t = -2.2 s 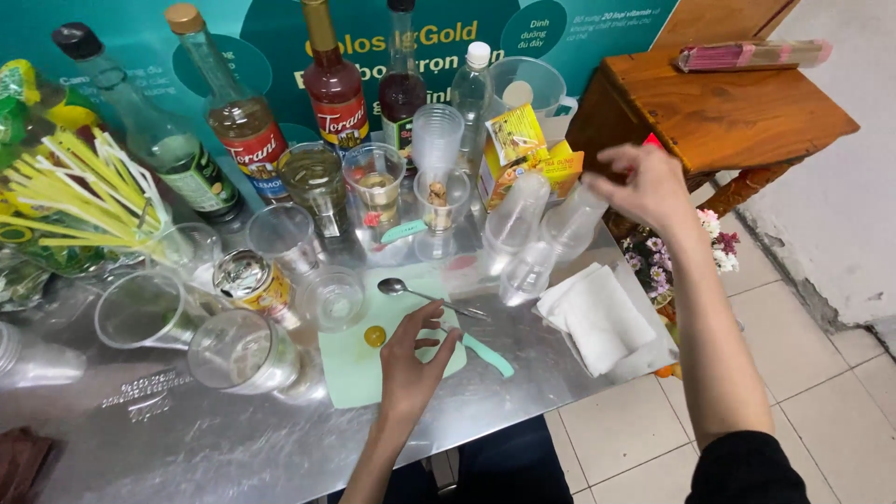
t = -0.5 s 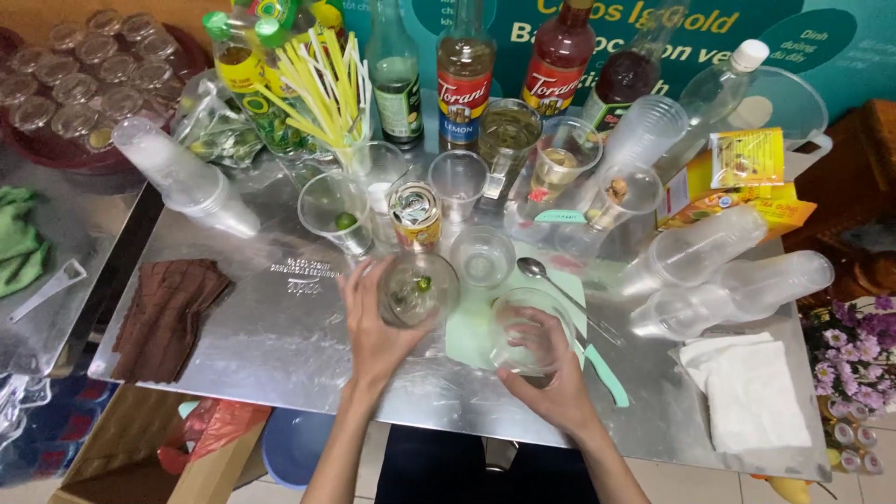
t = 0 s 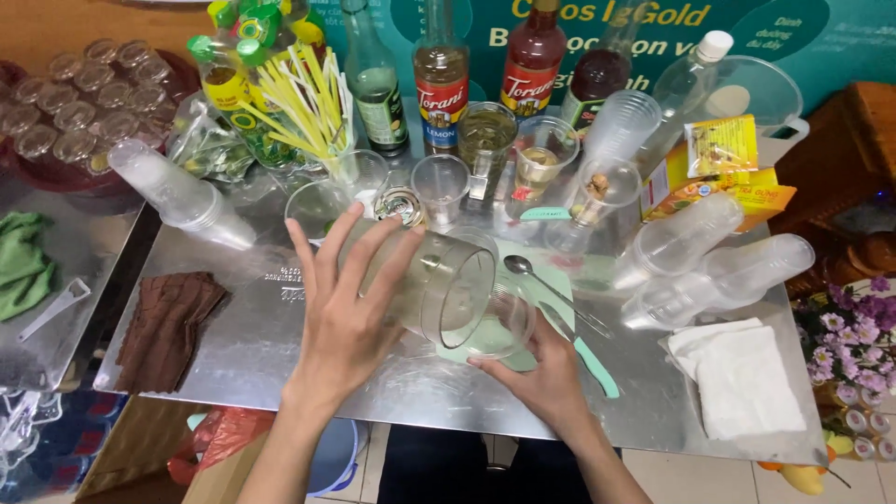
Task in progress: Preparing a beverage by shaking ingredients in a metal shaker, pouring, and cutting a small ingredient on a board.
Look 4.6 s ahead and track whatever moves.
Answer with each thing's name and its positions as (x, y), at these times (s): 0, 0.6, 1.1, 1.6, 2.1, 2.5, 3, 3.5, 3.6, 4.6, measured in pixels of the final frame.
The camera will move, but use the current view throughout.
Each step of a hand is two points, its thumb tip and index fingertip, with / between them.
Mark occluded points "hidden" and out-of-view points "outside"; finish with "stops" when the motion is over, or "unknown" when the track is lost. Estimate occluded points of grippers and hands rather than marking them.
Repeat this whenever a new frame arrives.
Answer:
clear plastic serving cup: (501, 329) (521, 327) (539, 325) (550, 317) (541, 309) (557, 322) (488, 336) (405, 319) stops
tall clear measuring shaker: (420, 280) (444, 260) (492, 238) (590, 210) (659, 178) (532, 224) (416, 264) (329, 259) (334, 257) (358, 259)
left hand: (379, 291)/(416, 230) (423, 241)/(474, 220) (532, 240)/(551, 212) (636, 215)/(682, 224) (760, 188)/(818, 188) (535, 192)/(609, 222) (435, 269)/(406, 195) (342, 250)/(353, 234) (367, 242)/(370, 250) (344, 239)/(397, 247)
right hand: (470, 363)/(499, 296) (490, 359)/(515, 297) (505, 354)/(539, 297) (519, 341)/(555, 290) (515, 340)/(545, 302) (517, 344)/(558, 283) (468, 369)/(493, 304) (388, 351)/(417, 292) (385, 342)/(419, 284) (403, 342)/(434, 286)

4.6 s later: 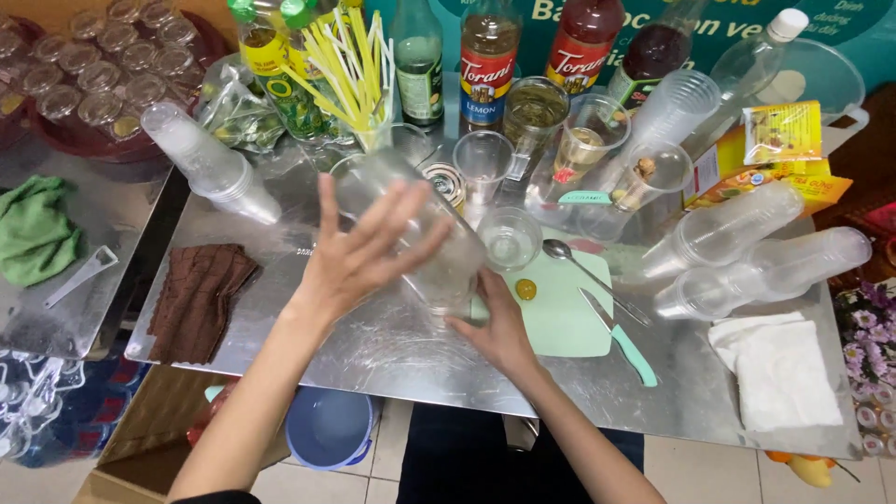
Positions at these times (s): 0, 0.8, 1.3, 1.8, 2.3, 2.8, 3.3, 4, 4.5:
clear plastic serving cup: (455, 297) (444, 273) stops
tall clear measuring shaker: (414, 231) (621, 308) (724, 358) (678, 339) (633, 347) (638, 357) (460, 388) (292, 260) (294, 251)
left hand: (394, 211)/(455, 220) (643, 378)/(617, 274) (745, 367)/(747, 283) (701, 384)/(694, 290) (656, 370)/(632, 273) (634, 369)/(611, 271) (473, 456)/(419, 335) (307, 263)/(238, 233) (316, 260)/(238, 225)
right hand: (442, 319)/(473, 263) (820, 373)/(847, 351) (748, 381)/(792, 354) (776, 369)/(791, 343) (738, 364)/(744, 338) (601, 386)/(671, 289) (492, 465)/(472, 315) (551, 334)/(546, 298) (584, 315)/(585, 289)

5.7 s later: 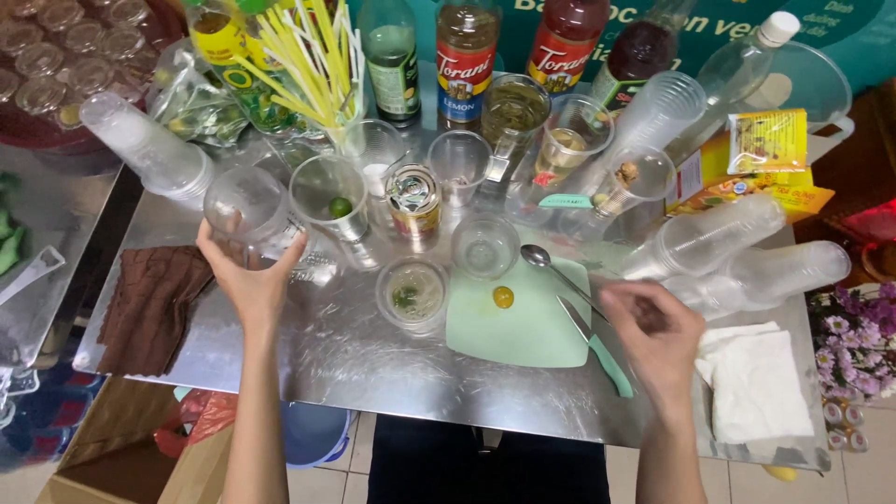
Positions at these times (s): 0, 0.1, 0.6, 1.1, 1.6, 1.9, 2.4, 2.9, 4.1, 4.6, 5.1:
clear plastic serving cup: (413, 294) (413, 294) (414, 300) (421, 298) (407, 302) (367, 321) (326, 394) (201, 427) (217, 150) (212, 142) (221, 140)
tall clear measuring shaker: (252, 214) (259, 218) (270, 217) stops
white bendy straw: hidden hidden hidden (364, 85) outside (524, 117) (387, 331) hidden (247, 115) (241, 112) (225, 112)
left hand: (308, 237)/(211, 214) (308, 247)/(198, 221) (446, 334)/(377, 278) (457, 320)/(400, 272) (448, 320)/(403, 268) (416, 345)/(364, 283) (396, 410)/(322, 337) (276, 422)/(211, 365) (265, 163)/(214, 149) (261, 158)/(223, 153) (208, 222)/(197, 209)
right hand: (599, 294)/(608, 284) (565, 260)/(578, 249) (387, 60)/(386, 66) (369, 53)/(361, 52) outside (581, 60)/(597, 45) (404, 314)/(405, 316) (353, 336)/(332, 285) unknown

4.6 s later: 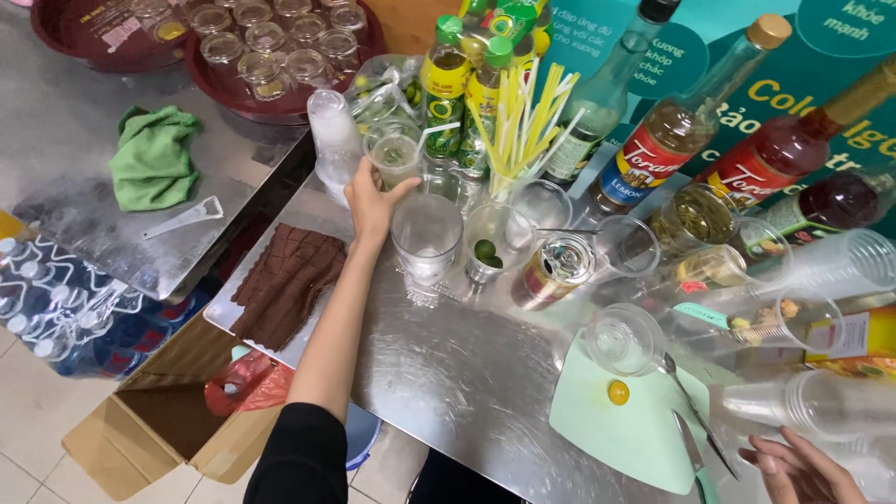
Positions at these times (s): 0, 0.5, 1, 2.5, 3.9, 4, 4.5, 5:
tall clear measuring shaker: (427, 238) (427, 238) (427, 238) (500, 330) (534, 376) (537, 379) (537, 343) (541, 344)
left hand: (421, 177)/(389, 162) (367, 224)/(361, 209) (450, 342)/(433, 326) (522, 330)/(456, 302) (551, 412)/(498, 340) (553, 413)/(500, 340) (552, 379)/(495, 311) (554, 380)/(497, 315)
right hand: (756, 457)/(774, 426) (773, 470)/(780, 449) (801, 500)/(805, 483) outside/(744, 488) (614, 458)/(615, 434) (615, 456)/(618, 429) outside/(708, 500) (638, 424)/(652, 400)

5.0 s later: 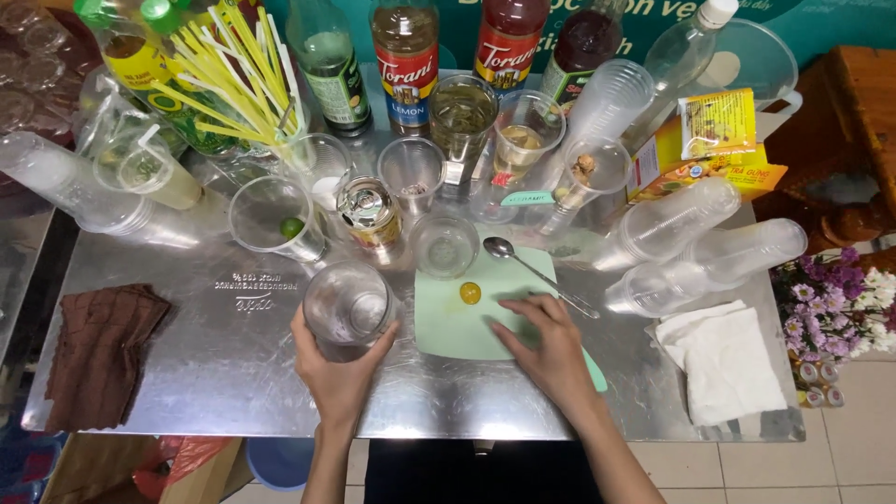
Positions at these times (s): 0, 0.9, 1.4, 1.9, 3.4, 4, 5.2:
yellow kumquat half: (470, 293) (504, 291) (452, 314) (432, 328) (429, 305) stops
left hand: (393, 329)/(313, 294) (345, 403)/(306, 399) (393, 380)/(373, 377) (371, 383)/(358, 382) (254, 387)/(241, 366) (304, 250)/(260, 230) (281, 354)/(248, 344)
right hand: (494, 330)/(499, 302) (516, 296)/(493, 285) (456, 329)/(454, 302) (437, 340)/(436, 316) (527, 308)/(530, 306) (559, 313)/(561, 311) (582, 216)/(613, 195)

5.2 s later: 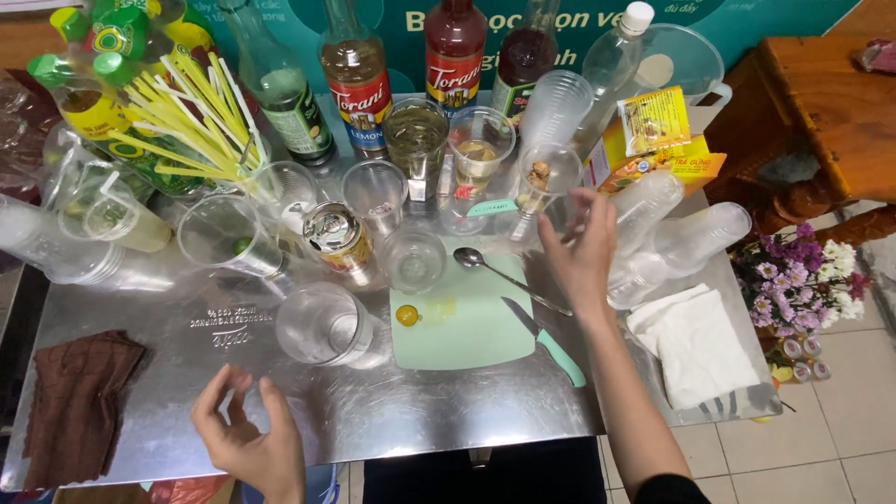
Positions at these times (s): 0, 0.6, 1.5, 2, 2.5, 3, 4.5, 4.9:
knife with mint-green handle: (543, 337) (543, 337) (543, 337) (543, 337) (543, 337) (543, 337) (529, 360) (516, 362)
small piece of ginger: hidden hidden hidden hidden (540, 178) (494, 343) (486, 341) (491, 335)
left hand: (262, 380)/(227, 372) (283, 418)/(249, 433) (251, 443)/(223, 454) (288, 442)/(251, 450) (400, 429)/(386, 422) (489, 352)/(486, 338) stops
right hand: (543, 215)/(569, 193) (546, 182)/(553, 192) (572, 186)/(556, 194) (571, 183)/(553, 191) (565, 178)/(539, 168) (498, 348)/(491, 340) (527, 375)/(527, 361) (515, 384)/(517, 368)

